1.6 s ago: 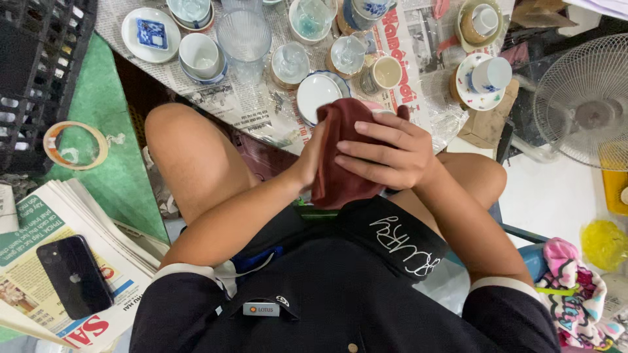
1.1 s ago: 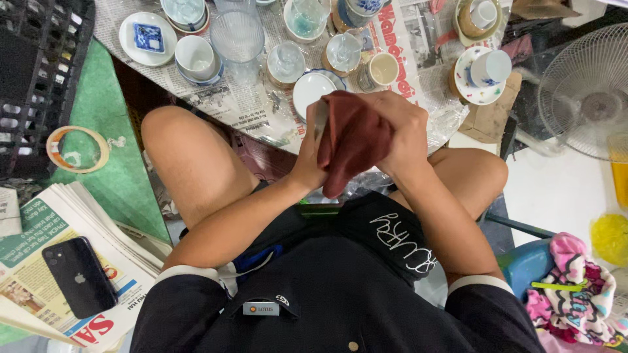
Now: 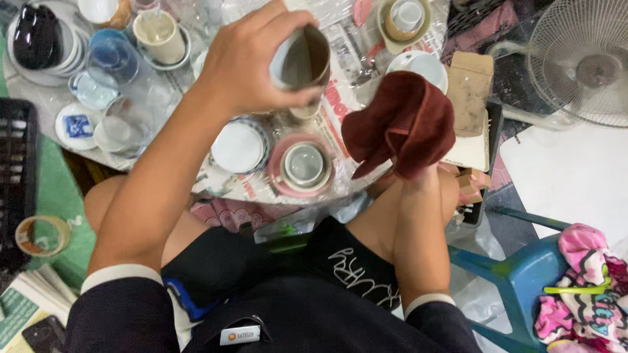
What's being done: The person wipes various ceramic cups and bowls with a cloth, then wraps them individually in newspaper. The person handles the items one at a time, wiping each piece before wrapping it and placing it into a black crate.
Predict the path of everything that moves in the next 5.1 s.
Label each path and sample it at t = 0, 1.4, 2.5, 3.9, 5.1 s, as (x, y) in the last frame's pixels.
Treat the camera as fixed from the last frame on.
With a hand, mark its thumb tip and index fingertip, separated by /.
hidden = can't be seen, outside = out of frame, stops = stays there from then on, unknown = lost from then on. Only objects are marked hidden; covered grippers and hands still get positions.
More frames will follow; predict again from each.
maroon cloth: (402, 123) (397, 171) (321, 164) (295, 206) (300, 218)
tall brown cup: (299, 61) (321, 43) stops
blue and white floral teacup: (424, 69) (421, 65) (258, 165) (267, 190) (278, 197)
left hand: (312, 92)/(303, 36) (411, 96)/(417, 43) (225, 154)/(253, 140) (263, 190)/(274, 176) (272, 197)/(284, 182)
right hand: (409, 103)/(407, 88) (397, 182)/(380, 157) (301, 157)/(304, 155) (290, 202)/(287, 195) (293, 215)/(291, 207)

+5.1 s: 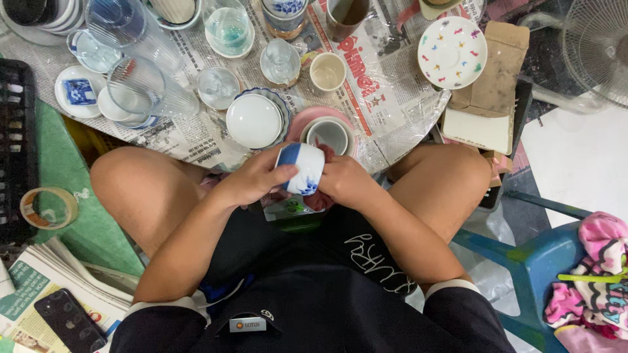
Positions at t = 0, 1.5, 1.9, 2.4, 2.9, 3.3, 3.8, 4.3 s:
maroon cloth: (320, 191) (530, 76) (536, 76) (523, 75) (511, 81) (464, 91) (294, 144) (273, 170)
blue and white floral teacup: (300, 169) (386, 42) (378, 41) (380, 50) (382, 60) stops
white saucer with colorful pattern: (452, 53) (452, 53) (452, 53) (441, 24) (457, 8) (345, 100) (292, 181) (260, 170)
left hand: (293, 169)/(303, 154) (361, 71)/(381, 20) (360, 67)/(372, 21) (396, 21)/(385, 10) outside (294, 62)/(305, 51) (266, 144)/(278, 118) (233, 147)/(244, 125)
right hand: (313, 187)/(311, 179) (551, 55)/(574, 33) (560, 54)/(582, 32) (555, 54)/(574, 33) (543, 58)/(559, 40) (478, 77)/(483, 64) (310, 164)/(300, 113) (283, 207)/(250, 177)

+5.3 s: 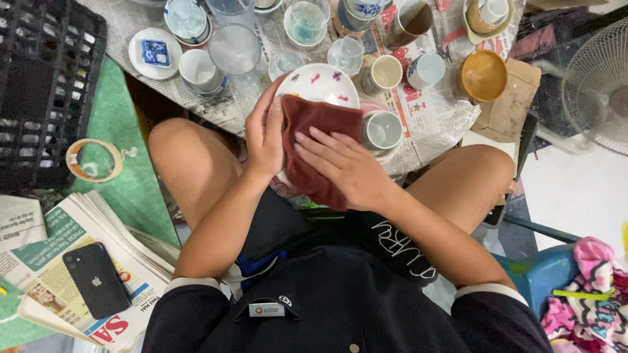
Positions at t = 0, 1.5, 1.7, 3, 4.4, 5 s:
maroon cloth: (316, 147) (391, 172) (403, 164) (293, 174) (559, 117) (544, 121)
white saucer with colorful pattern: (316, 110) (293, 117) (273, 141) (290, 125) (508, 58) (401, 72)
amber bowl: (483, 76) (483, 76) (483, 76) (483, 76) (483, 76) (505, 25)
left hand: (275, 101)/(282, 78) (282, 103)/(293, 91) (277, 115)/(301, 116) (295, 104)/(313, 100) (442, 77)/(442, 77) (451, 32)/(447, 25)
right hand: (326, 182)/(304, 145) (386, 174)/(385, 133) (380, 178)/(384, 150) (281, 208)/(299, 141) (551, 115)/(584, 99) (531, 115)/(557, 101)

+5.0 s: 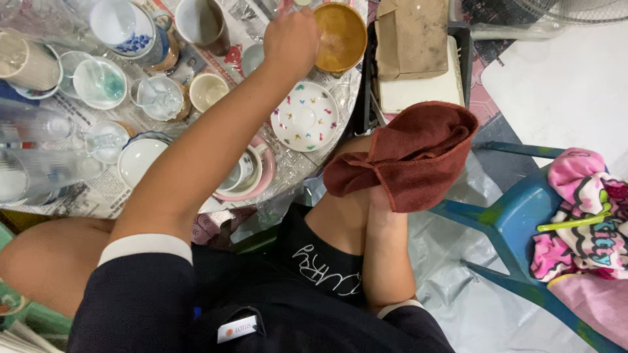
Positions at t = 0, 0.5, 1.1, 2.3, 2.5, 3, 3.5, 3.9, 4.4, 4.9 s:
maroon cloth: (412, 155) (395, 152) (362, 203) (353, 350) (338, 307) (69, 260) (65, 238) (78, 270) (114, 250) (63, 310)
amber bowl: (338, 37) (342, 37) outside outside outside outside outside outside outside outside
left hand: (314, 34)/(306, 27) (311, 35)/(305, 18) (323, 158)/(310, 135) (350, 331)/(361, 306) (320, 294)/(332, 275) outside/(62, 188) outside/(48, 204) outside/(29, 209) (82, 207)/(96, 185) (154, 245)/(163, 222)
right hand: (392, 156)/(424, 121) (384, 144)/(408, 117) (368, 184)/(380, 157) outside/(339, 343) (336, 317)/(343, 302) (107, 294)/(33, 269) (86, 247)/(40, 231) (126, 284)/(79, 262) (123, 252)/(116, 207) (58, 346)/(26, 274)

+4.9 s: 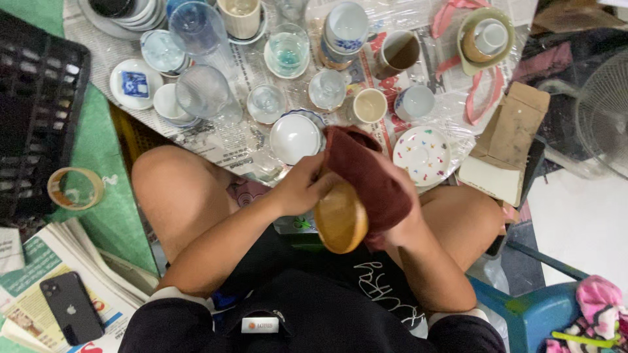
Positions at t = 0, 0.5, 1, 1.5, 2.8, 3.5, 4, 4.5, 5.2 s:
maroon cloth: (368, 181) (297, 186) (345, 160) (312, 200) (518, 124) (492, 131) (473, 136) (487, 113) (305, 178)
amber bowl: (341, 216) (251, 161) (294, 187) (322, 147) (416, 136) (425, 144) stops
small white cup: (490, 37) (490, 37) (490, 37) (490, 37) (490, 37) (490, 37) outside (577, 4) hidden
left hand: (333, 181)/(346, 165) (294, 158)/(311, 151) (311, 167)/(324, 154) (315, 152)/(321, 134) (397, 118)/(391, 111) (454, 34)/(459, 9) (445, 37)/(441, 13) (453, 2)/(431, 25) (325, 184)/(323, 160)
right hand: (350, 205)/(347, 150) (299, 212)/(286, 188) (328, 165)/(329, 129) (316, 233)/(294, 190) (552, 142)/(549, 122) (507, 117)/(497, 100) (496, 121)/(467, 111) (513, 111)/(509, 98) (310, 219)/(325, 152)

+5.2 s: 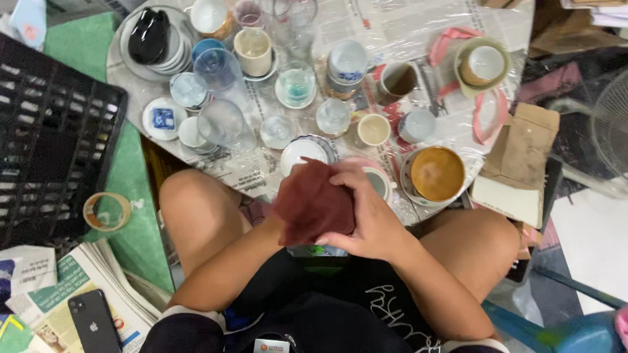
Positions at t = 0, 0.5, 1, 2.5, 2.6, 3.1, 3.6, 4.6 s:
maroon cloth: (314, 204) (329, 208) (309, 198) (340, 200) (340, 193) (321, 187) (320, 191) (490, 138)
small white cup: hidden hidden hidden (324, 198) (320, 198) hidden hidden (428, 158)
left hand: (334, 209)/(333, 186) (328, 215)/(325, 181) (325, 215)/(323, 172) (312, 186)/(318, 169) (327, 197)/(317, 173) (306, 179)/(312, 157) (304, 173)/(327, 169) (408, 175)/(426, 153)
right hand: (317, 243)/(333, 180) (334, 216)/(327, 181) (317, 226)/(328, 179) (353, 183)/(346, 164) (346, 197)/(340, 167) (317, 223)/(335, 175) (336, 213)/(338, 185) (517, 154)/(519, 136)

